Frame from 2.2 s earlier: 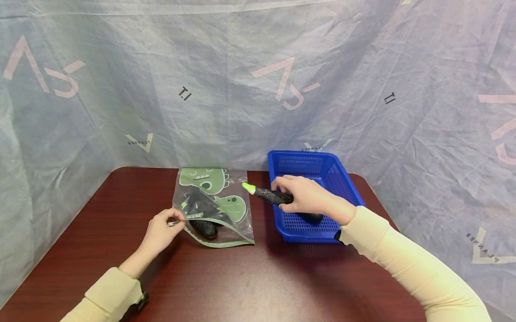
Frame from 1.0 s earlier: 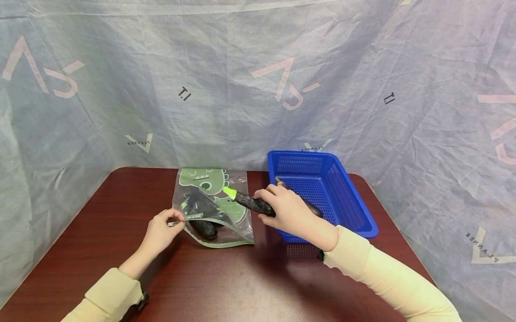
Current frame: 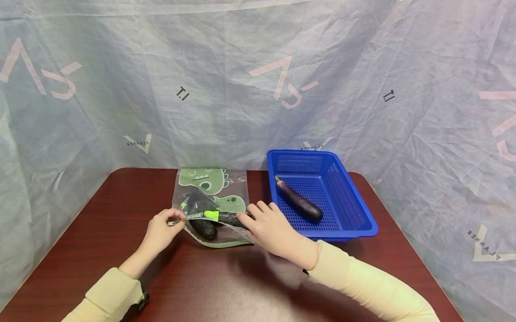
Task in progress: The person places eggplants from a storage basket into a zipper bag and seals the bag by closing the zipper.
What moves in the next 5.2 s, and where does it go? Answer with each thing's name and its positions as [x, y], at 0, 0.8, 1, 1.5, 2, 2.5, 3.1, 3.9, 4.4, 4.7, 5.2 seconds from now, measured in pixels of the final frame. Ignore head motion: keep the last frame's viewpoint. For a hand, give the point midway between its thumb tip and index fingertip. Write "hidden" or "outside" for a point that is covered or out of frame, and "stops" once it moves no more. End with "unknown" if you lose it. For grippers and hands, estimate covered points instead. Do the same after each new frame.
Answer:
dark cucumber-like vegetable with bright green tip: [232, 219] [225, 236] [225, 238] [223, 243] [225, 242] [226, 243] [222, 242] [217, 238] stops
right hand: [243, 223] [234, 235] [233, 237] [229, 243] [231, 243] [233, 244] [228, 243] [223, 240] [220, 241] [224, 244] [232, 254]

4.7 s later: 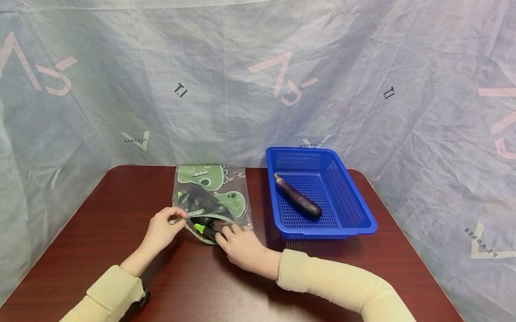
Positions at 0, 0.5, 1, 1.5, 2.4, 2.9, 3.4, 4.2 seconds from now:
dark cucumber-like vegetable with bright green tip: [215, 236] [216, 237] [216, 238] [212, 237] [204, 231] [203, 229] [204, 229] [201, 226]
right hand: [223, 242] [232, 251] [230, 255] [222, 252] [214, 245] [213, 243] [218, 247] [213, 241]

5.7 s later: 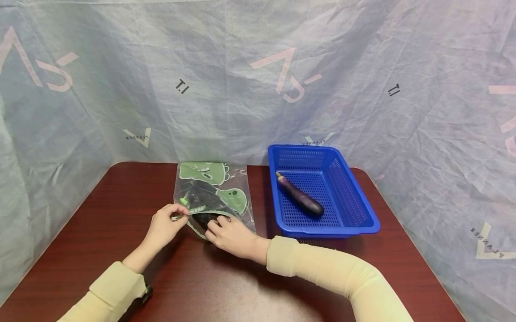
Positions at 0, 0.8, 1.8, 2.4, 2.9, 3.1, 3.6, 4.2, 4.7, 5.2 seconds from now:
right hand: [213, 233] [228, 222] [257, 195] [271, 181] [278, 177] [280, 177] [287, 180] [294, 186] [296, 192] [294, 193]

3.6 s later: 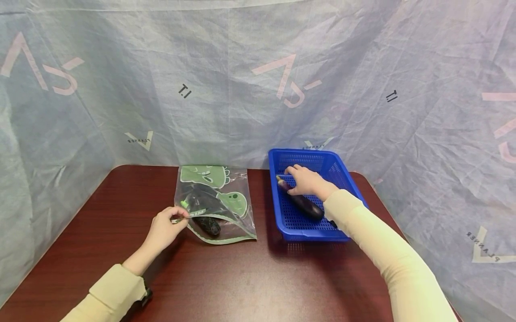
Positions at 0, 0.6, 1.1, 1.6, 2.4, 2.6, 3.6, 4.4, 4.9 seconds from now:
purple eggplant: [300, 200] [300, 200] [300, 199] [299, 200] [301, 197] [302, 194] [299, 189] [291, 184] [281, 185]
right hand: [287, 183] [294, 189] [296, 195] [294, 196] [295, 193] [297, 191] [293, 185] [283, 181] [276, 182]

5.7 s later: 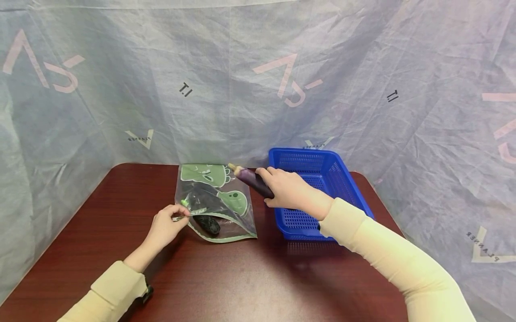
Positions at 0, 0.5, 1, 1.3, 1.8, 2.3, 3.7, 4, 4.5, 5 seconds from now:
purple eggplant: [263, 186] [251, 196] [242, 207] [237, 215] [232, 228] [234, 234] [225, 234] stops
right hand: [262, 187] [252, 196] [246, 211] [241, 213] [237, 225] [235, 233] [223, 233] [222, 233] [231, 248] [240, 254]

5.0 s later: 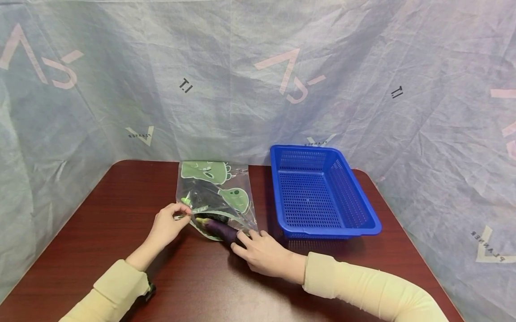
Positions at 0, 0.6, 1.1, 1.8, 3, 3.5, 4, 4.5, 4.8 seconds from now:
purple eggplant: [227, 233] [224, 233] [217, 227] [212, 221] [213, 221] [211, 219] [208, 215] [206, 212] [204, 212]
right hand: [241, 252] [233, 249] [224, 246] [221, 237] [226, 243] [222, 239] [217, 232] [214, 230] [211, 225]

